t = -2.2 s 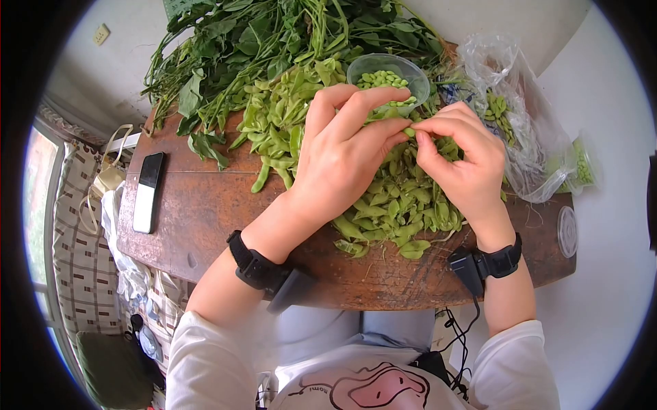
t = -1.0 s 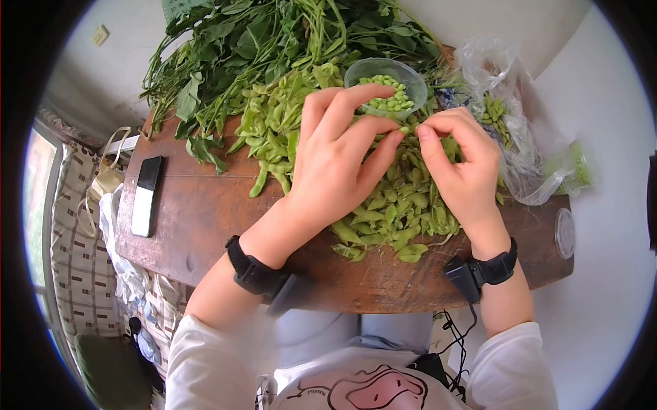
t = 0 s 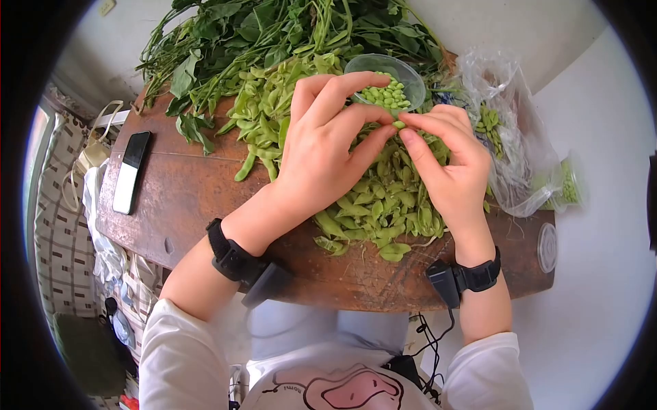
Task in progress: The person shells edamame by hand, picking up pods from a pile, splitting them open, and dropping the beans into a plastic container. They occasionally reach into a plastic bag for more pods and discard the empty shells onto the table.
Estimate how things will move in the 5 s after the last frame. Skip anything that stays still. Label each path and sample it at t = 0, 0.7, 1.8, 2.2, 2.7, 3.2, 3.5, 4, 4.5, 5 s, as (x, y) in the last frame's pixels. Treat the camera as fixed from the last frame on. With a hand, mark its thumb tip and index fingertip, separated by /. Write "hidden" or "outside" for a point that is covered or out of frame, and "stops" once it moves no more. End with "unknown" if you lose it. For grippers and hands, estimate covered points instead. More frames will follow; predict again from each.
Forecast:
shelled green edamame bean: (399, 125) (402, 123) (398, 132) (396, 135) (406, 127) (403, 126) (401, 130) (404, 129) (428, 95) hidden
left hand: (381, 130)/(382, 119) (382, 133)/(384, 120) (375, 134)/(382, 123) (375, 135)/(376, 125) (379, 136)/(380, 122) (380, 133)/(388, 117) (378, 132)/(383, 121) (374, 131)/(375, 121) (368, 118)/(367, 104) (371, 128)/(371, 122)
right hand: (409, 133)/(406, 117) (410, 140)/(415, 136) (403, 140)/(403, 127) (401, 143)/(401, 128) (407, 135)/(408, 121) (404, 136)/(406, 123) (402, 138)/(404, 128) (405, 137)/(402, 128) (431, 104)/(436, 90) (455, 114)/(454, 104)

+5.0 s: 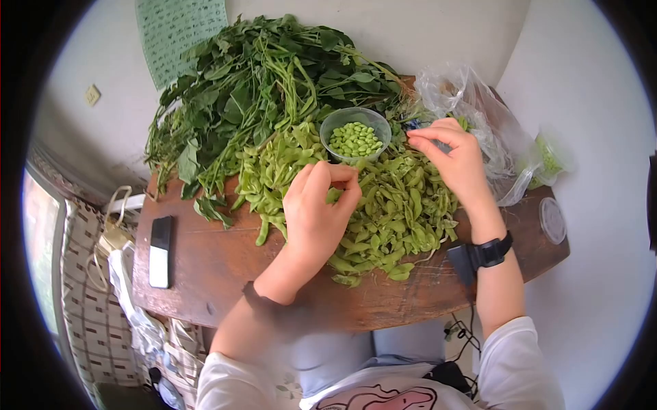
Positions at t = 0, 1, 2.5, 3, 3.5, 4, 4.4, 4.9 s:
left hand: (349, 180)/(346, 177) (358, 177)/(350, 180) (357, 178)/(348, 180) (358, 176)/(349, 181) (356, 176)/(351, 170) (358, 180)/(357, 172) (372, 188)/(374, 171) (369, 188)/(370, 179)
right hand: (415, 142)/(413, 134) (473, 125)/(474, 127) (479, 132)/(480, 129) (476, 148)/(477, 144) (466, 122)/(466, 114) (434, 138)/(429, 126) (401, 173)/(403, 164) (395, 177)/(397, 173)

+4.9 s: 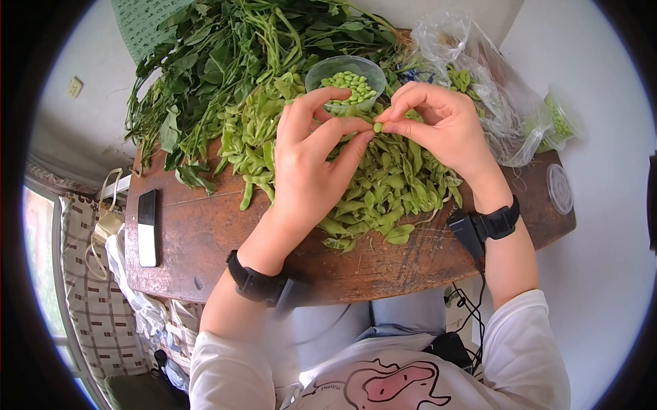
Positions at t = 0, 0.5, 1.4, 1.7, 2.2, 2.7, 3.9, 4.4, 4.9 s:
shelled green edamame bean: (378, 127) (374, 130) (371, 89) hidden hidden hidden hidden hidden hidden
green edamame pod: hidden hidden hidden hidden (467, 100) (378, 104) (372, 129) (379, 144) (380, 163)
left hand: (360, 138)/(361, 126) (359, 138)/(359, 125) (352, 135)/(346, 125) (353, 132)/(347, 125) (352, 126)/(346, 120) (365, 135)/(362, 116) (370, 139)/(363, 125) (374, 152)/(380, 144) (379, 176)/(375, 176)
right hand: (390, 125)/(393, 119) (382, 127)/(373, 116) (380, 94)/(377, 82) (418, 69)/(417, 57) (473, 105)/(472, 99) (387, 113)/(384, 110) (379, 133)/(367, 119) (380, 148)/(372, 132) (375, 175)/(355, 158)

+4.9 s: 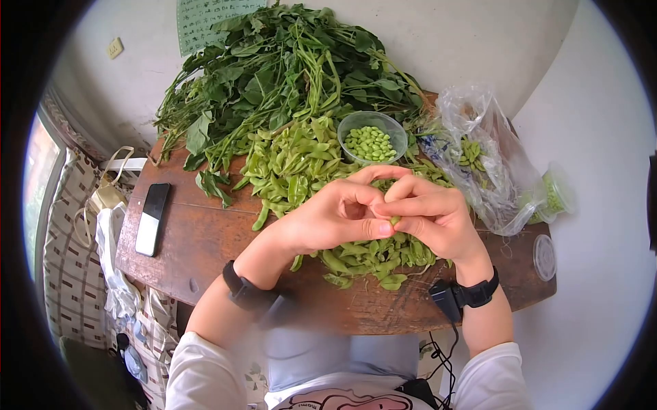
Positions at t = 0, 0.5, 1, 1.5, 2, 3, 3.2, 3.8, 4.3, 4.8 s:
green edamame pod: (394, 219) (394, 206) (389, 205) (395, 198) (386, 198) (393, 200) (390, 187) (388, 195) (388, 189) (382, 178)
left hand: (392, 230)/(388, 229) (389, 213)/(392, 192) (388, 213)/(381, 198) (379, 198)/(380, 194) (365, 210)/(373, 203) (369, 204)/(369, 209) (378, 200)/(374, 185) (377, 180)/(381, 169) (380, 190)/(373, 168) (376, 187)/(370, 171)
right hand: (388, 228)/(377, 212) (395, 210)/(402, 162) (394, 212)/(405, 188) (392, 207)/(398, 172) (388, 209)/(382, 193) (385, 207)/(391, 192) (391, 199)/(393, 183) (398, 201)/(393, 193) (396, 193)/(392, 182) (389, 185)/(387, 173)

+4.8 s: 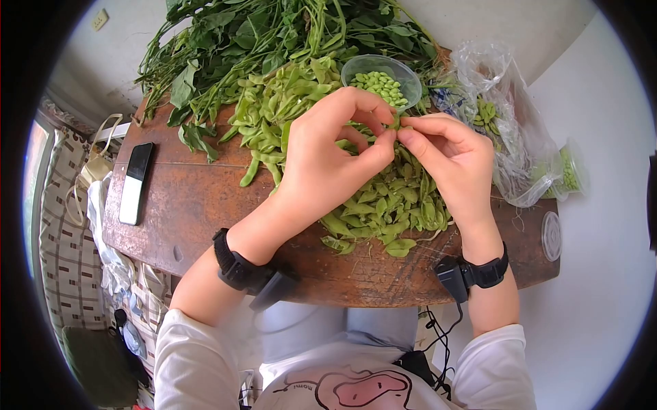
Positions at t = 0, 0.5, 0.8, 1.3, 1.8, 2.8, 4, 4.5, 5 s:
left hand: (388, 135)/(383, 115) (381, 134)/(389, 123) (385, 137)/(392, 125) (377, 129)/(374, 120) (347, 95)/(347, 86) (347, 106)/(353, 93) (390, 138)/(388, 122) (386, 124)/(398, 106) (387, 123)/(388, 80)
right hand: (405, 134)/(402, 120) (407, 136)/(404, 126) (406, 136)/(403, 128) (410, 129)/(406, 117) (419, 124)/(415, 112) (425, 122)/(419, 110) (410, 134)/(411, 125) (421, 124)/(418, 119) (405, 132)/(403, 108)

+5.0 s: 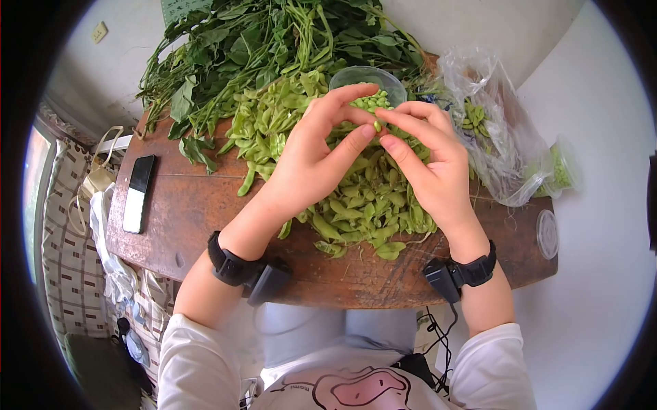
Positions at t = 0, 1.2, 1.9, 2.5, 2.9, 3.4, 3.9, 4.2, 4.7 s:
small green edamame bean: (377, 126) hidden (363, 126) (360, 128) (363, 130) (379, 142) (357, 93) hidden hidden
left hand: (370, 132)/(370, 91) (371, 150)/(369, 98) (367, 142)/(359, 121) (364, 140)/(358, 123) (366, 141)/(361, 127) (382, 153)/(381, 133) (355, 101)/(344, 94) (353, 91)/(343, 69) (304, 85)/(298, 61)
right hand: (387, 139)/(383, 117) (385, 152)/(377, 129) (410, 131)/(403, 111) (406, 134)/(396, 117) (403, 135)/(394, 116) (388, 150)/(385, 132) (393, 139)/(397, 116) (511, 91)/(480, 111) (494, 154)/(490, 142)

